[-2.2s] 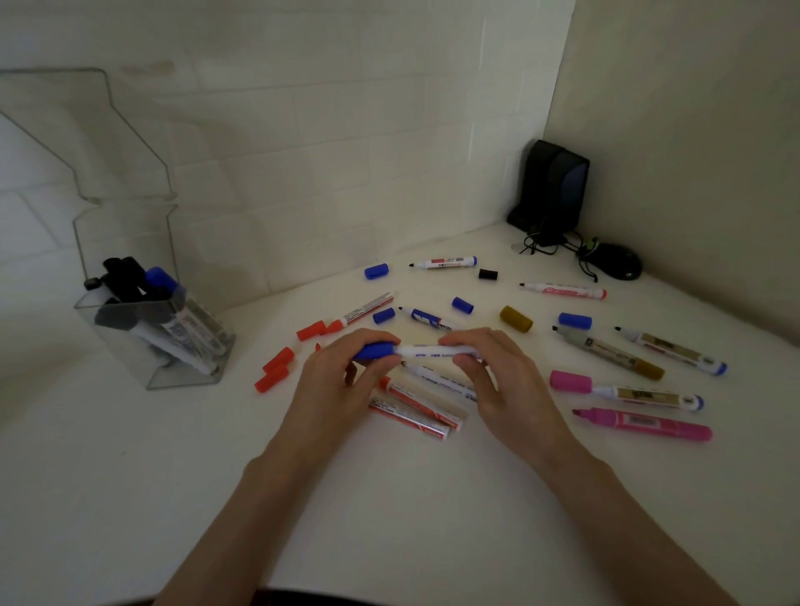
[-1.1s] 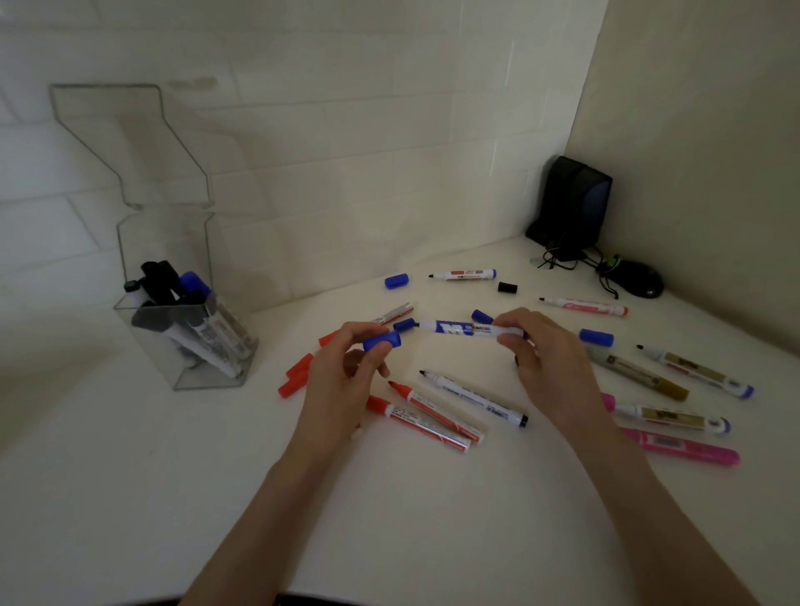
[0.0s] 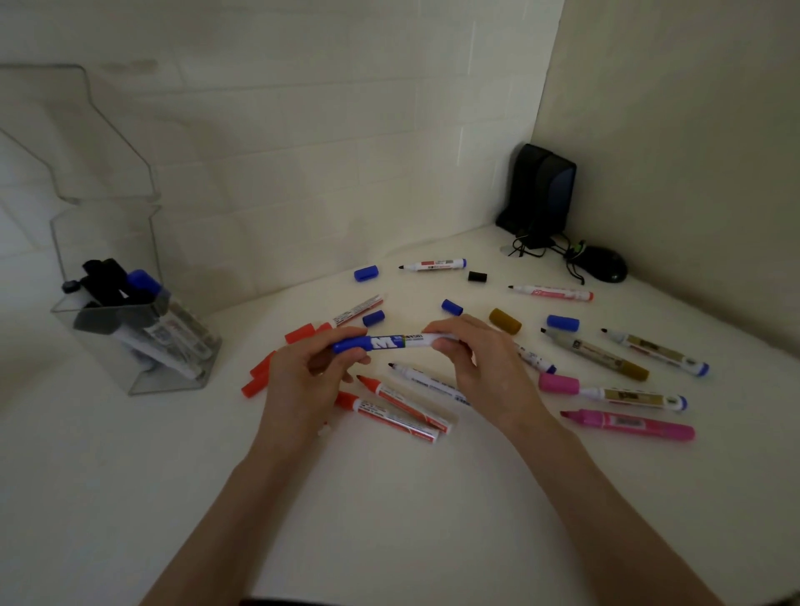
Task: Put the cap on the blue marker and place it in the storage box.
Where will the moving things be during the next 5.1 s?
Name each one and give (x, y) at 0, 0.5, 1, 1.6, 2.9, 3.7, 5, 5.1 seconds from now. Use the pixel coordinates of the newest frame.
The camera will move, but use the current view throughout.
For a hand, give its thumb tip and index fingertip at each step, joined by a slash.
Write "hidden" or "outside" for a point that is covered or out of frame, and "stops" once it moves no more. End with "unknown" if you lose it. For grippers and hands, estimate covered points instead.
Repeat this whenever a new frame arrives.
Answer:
white whiteboard marker with blue lettering: (530, 357) (530, 357) (530, 357) (530, 357) (530, 357) (530, 357) (510, 344) (514, 345)
large blue marker cap: (352, 344) (354, 356) (332, 348) (399, 342) (348, 357) (330, 343) (138, 276) (138, 276)
white marker with blue label: (406, 341) (405, 341) (445, 327) (442, 351) (434, 349) stops
white marker with gold label and blue end: (658, 352) (658, 352) (658, 352) (658, 352) (404, 354) (382, 352) hidden hidden
left hand: (354, 351)/(363, 328) (374, 356)/(379, 337) (357, 349)/(358, 333) (410, 347)/(416, 312) (358, 365)/(361, 342) (348, 348)/(344, 342) (289, 298)/(303, 276) (381, 330)/(394, 306)
right hand: (441, 338)/(425, 327) (434, 329)/(417, 320) (465, 326)/(455, 315) (458, 339)/(460, 320) (408, 356)/(394, 334) (380, 358)/(372, 328) (523, 350)/(525, 339) (523, 350)/(525, 339)

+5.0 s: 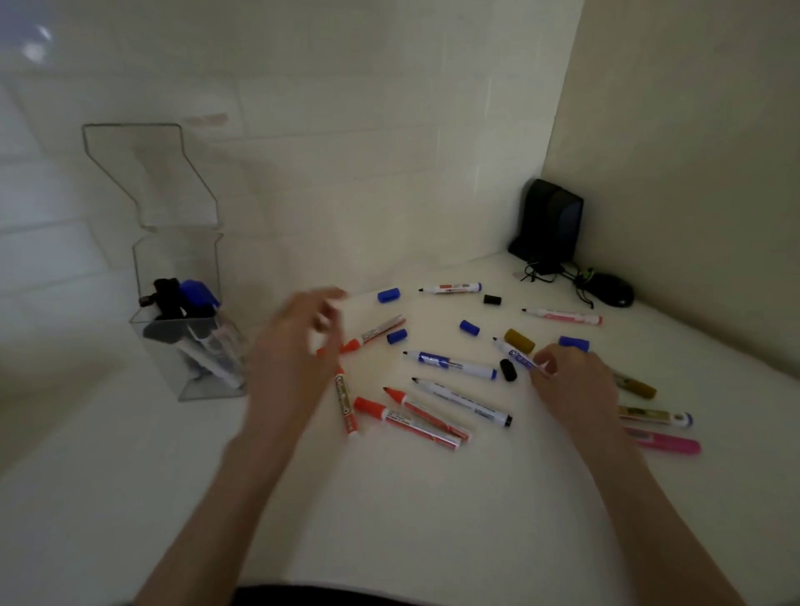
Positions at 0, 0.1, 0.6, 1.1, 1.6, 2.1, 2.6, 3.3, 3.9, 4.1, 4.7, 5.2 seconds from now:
white whiteboard marker with blue lettering: (525, 360) (528, 361) (526, 344) (479, 345) (477, 350) (475, 356) (470, 363) (463, 359) (465, 369) (439, 382) (428, 388) (421, 351)
small blue marker cap: (396, 336) (397, 336) (400, 334) (416, 344) (416, 344) (422, 353) (426, 360) (417, 356) (420, 369) (393, 388) (389, 393) (372, 329)
left hand: (331, 314)/(344, 296) (409, 345)/(419, 324) (395, 331)/(390, 328) (410, 351)/(417, 334) (411, 353)/(417, 335) (417, 360)/(423, 342) (422, 362)/(428, 347) (424, 361)/(430, 348) (426, 335)/(434, 325) (386, 313)/(447, 337) (394, 330)/(438, 352) (395, 332)/(380, 313)
right hand: (536, 368)/(538, 357) (536, 368)/(538, 357) (536, 358)/(538, 347) (504, 353)/(493, 339) (504, 355)/(491, 343) (495, 358)/(483, 349) (495, 363)/(478, 354) (479, 362)/(466, 350) (465, 374)/(458, 362) (448, 388)/(437, 370) (434, 394)/(427, 372) (427, 374)/(430, 327)

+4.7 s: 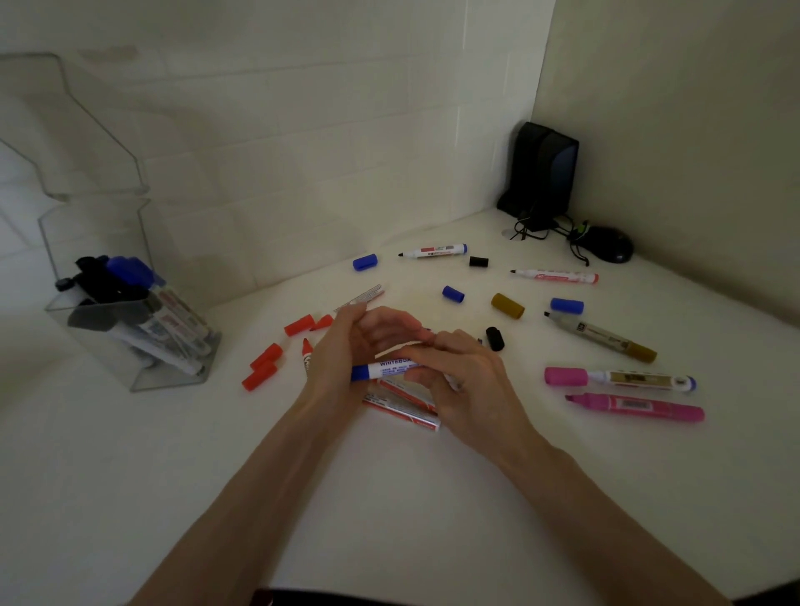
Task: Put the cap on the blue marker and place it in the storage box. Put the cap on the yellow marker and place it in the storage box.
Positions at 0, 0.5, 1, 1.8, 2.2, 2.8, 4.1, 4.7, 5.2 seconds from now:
white whiteboard marker with blue lettering: (398, 367) (388, 326) (47, 253) hidden hidden hidden hidden hidden hidden
small blue marker cap: (360, 372) (333, 303) outside hidden hidden hidden hidden hidden hidden
yellow marker: (601, 337) (601, 337) (601, 337) (601, 337) (571, 321) (587, 322) (417, 330) (423, 349) (405, 379)
yellow marker cap: (508, 305) (508, 305) (508, 305) (508, 305) (508, 305) (508, 305) (368, 335) (377, 348) (354, 385)
left hand: (363, 302)/(412, 325) (359, 305)/(342, 284) outside (69, 290)/(72, 256) (340, 317)/(364, 289) (473, 290)/(494, 270) (363, 346)/(373, 326) (375, 352)/(387, 337) (322, 295)/(370, 302)
right hand: (409, 372)/(403, 347) (400, 350)/(402, 297) (414, 350)/(408, 319) (430, 344)/(422, 323) (574, 321)/(573, 298) (591, 320)/(589, 316) (424, 336)/(413, 320) (425, 354)/(413, 339) (408, 379)/(388, 360)

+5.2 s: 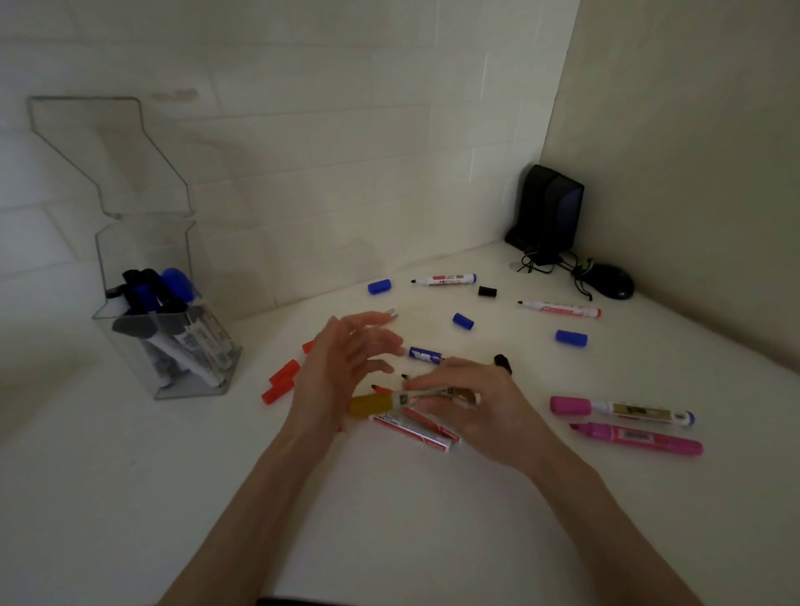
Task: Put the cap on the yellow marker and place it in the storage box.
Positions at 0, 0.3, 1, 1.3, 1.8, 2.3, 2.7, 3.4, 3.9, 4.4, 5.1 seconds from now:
white marker with blue label: (435, 359) (435, 359) (435, 359) (448, 350) (554, 292) (503, 295) (441, 312) (421, 330) (385, 360) (410, 324) (96, 236)
small blue marker cap: (464, 321) (464, 321) (464, 321) (464, 321) (464, 321) (405, 324) (367, 342) (376, 350) (342, 386) (358, 334) (10, 191)
yellow marker: (425, 399) (409, 407) (483, 377) stops
yellow marker cap: (370, 404) (356, 415) (434, 375) stops
left hand: (348, 317)/(390, 326) (365, 331)/(400, 347) (321, 321)/(341, 307) (382, 306)/(398, 295) (433, 308)/(448, 297) (415, 330)/(411, 315) (380, 349)/(377, 332) (384, 358)/(387, 339) (322, 304)/(387, 312) (375, 332)/(376, 320) (59, 219)/outside
right hand: (422, 400)/(405, 381) (404, 410)/(385, 393) (470, 346)/(468, 337) (452, 352)/(452, 346) (554, 324)/(553, 318) (503, 319)/(492, 311) (472, 328)/(458, 317) (439, 343)/(426, 333) (402, 370)/(390, 359) (418, 337)/(408, 331) (426, 335)/(419, 317)

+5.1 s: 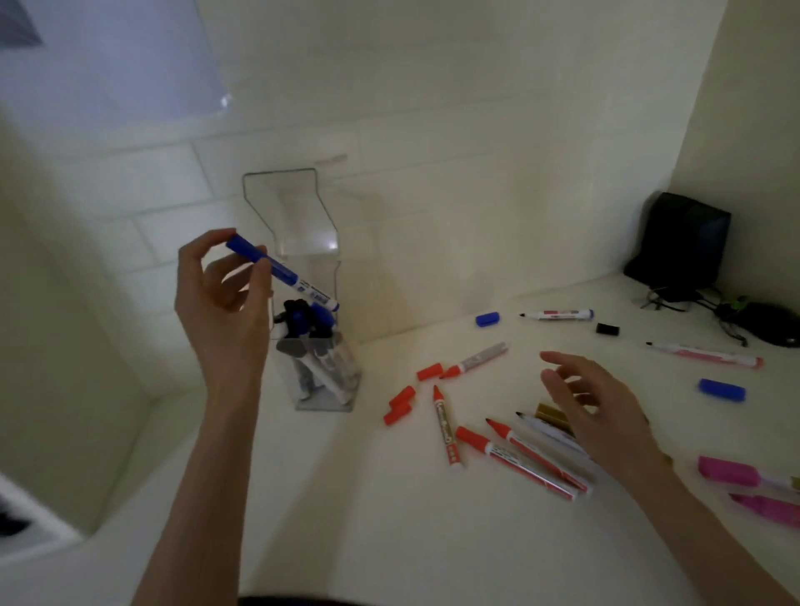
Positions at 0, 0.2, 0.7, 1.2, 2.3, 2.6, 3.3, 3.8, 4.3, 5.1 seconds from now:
white marker with blue label: (295, 280) (289, 285) (329, 318) hidden hidden hidden hidden hidden hidden hidden
small blue marker cap: (244, 247) (243, 256) (314, 285) hidden hidden hidden hidden hidden hidden hidden
white marker with gold label and blue end: (785, 481) (785, 481) (785, 481) (785, 481) outside outside (641, 358) (577, 378) (569, 381) (337, 291)
large blue marker cap: (721, 390) (721, 390) (721, 390) (721, 390) (721, 390) (726, 395) (504, 371) (504, 376) (504, 378) (285, 259)
left hand: (266, 265)/(235, 235) (264, 270)/(234, 247) (315, 301)/(316, 281) (332, 324)/(352, 306) (731, 382)/(750, 370) (729, 391)/(731, 379) (507, 382)/(509, 362) (502, 387)/(506, 362) (497, 383)/(511, 364) (291, 256)/(276, 235)
right hand: (550, 374)/(541, 354) (533, 384)/(527, 365) (585, 359)/(575, 348) (710, 355)/(694, 342) (793, 456)/outside outside (611, 359)/(599, 349) (563, 389)/(551, 371) (560, 391)/(544, 370) (497, 388)/(499, 340)

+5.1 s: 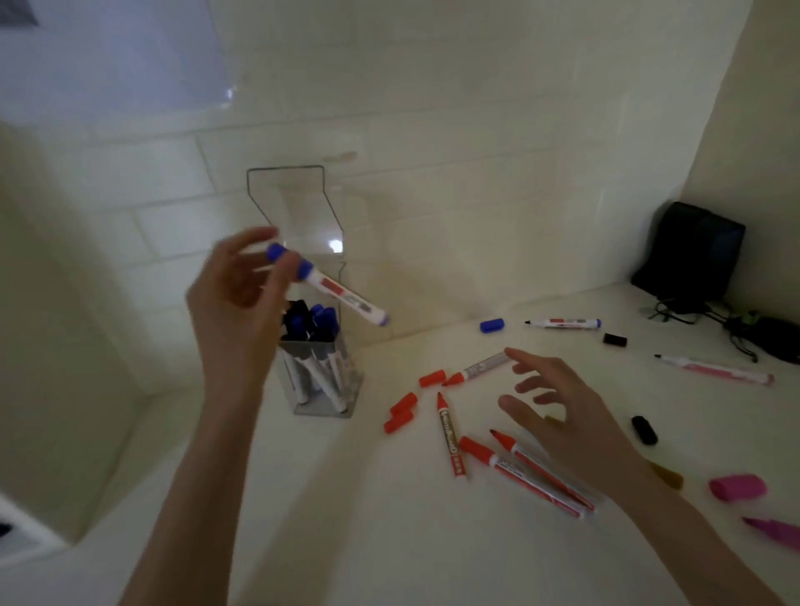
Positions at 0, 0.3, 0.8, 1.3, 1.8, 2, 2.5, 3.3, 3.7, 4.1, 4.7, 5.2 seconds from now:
white marker with gold label and blue end: (342, 295) (311, 285) hidden hidden hidden hidden hidden hidden hidden hidden hidden hidden
large blue marker cap: (289, 260) (287, 254) (327, 315) hidden hidden hidden hidden hidden hidden hidden hidden hidden
white marker with red-gold label and blue end: (565, 324) (565, 324) (565, 324) (551, 326) (603, 348) (606, 350) (610, 396) (591, 414) (578, 406) (346, 299) (330, 356) hidden
large blue marker cap: (491, 325) (491, 325) (491, 325) (491, 325) (525, 317) (534, 337) (534, 383) (539, 404) (517, 382) (293, 270) (316, 323) hidden
left hand: (295, 257)/(280, 234) (293, 250)/(277, 239) (319, 300)/(315, 297) (469, 305)/(475, 293) (524, 325)/(517, 317) (538, 346)/(529, 330) (533, 392)/(533, 373) (534, 403)/(533, 388) (514, 383)/(523, 376) (294, 261)/(274, 246) (305, 314)/(302, 307) (342, 349)/(354, 328)
right hand: (505, 400)/(507, 350) (502, 394)/(499, 357) (562, 352)/(562, 331) (567, 332)/(563, 328) (610, 356)/(606, 344) (613, 359)/(609, 344) (617, 404)/(607, 382) (607, 419)/(588, 397) (579, 410)/(570, 373) (501, 426)/(502, 379) (489, 420)/(481, 389) (631, 418)/(621, 406)

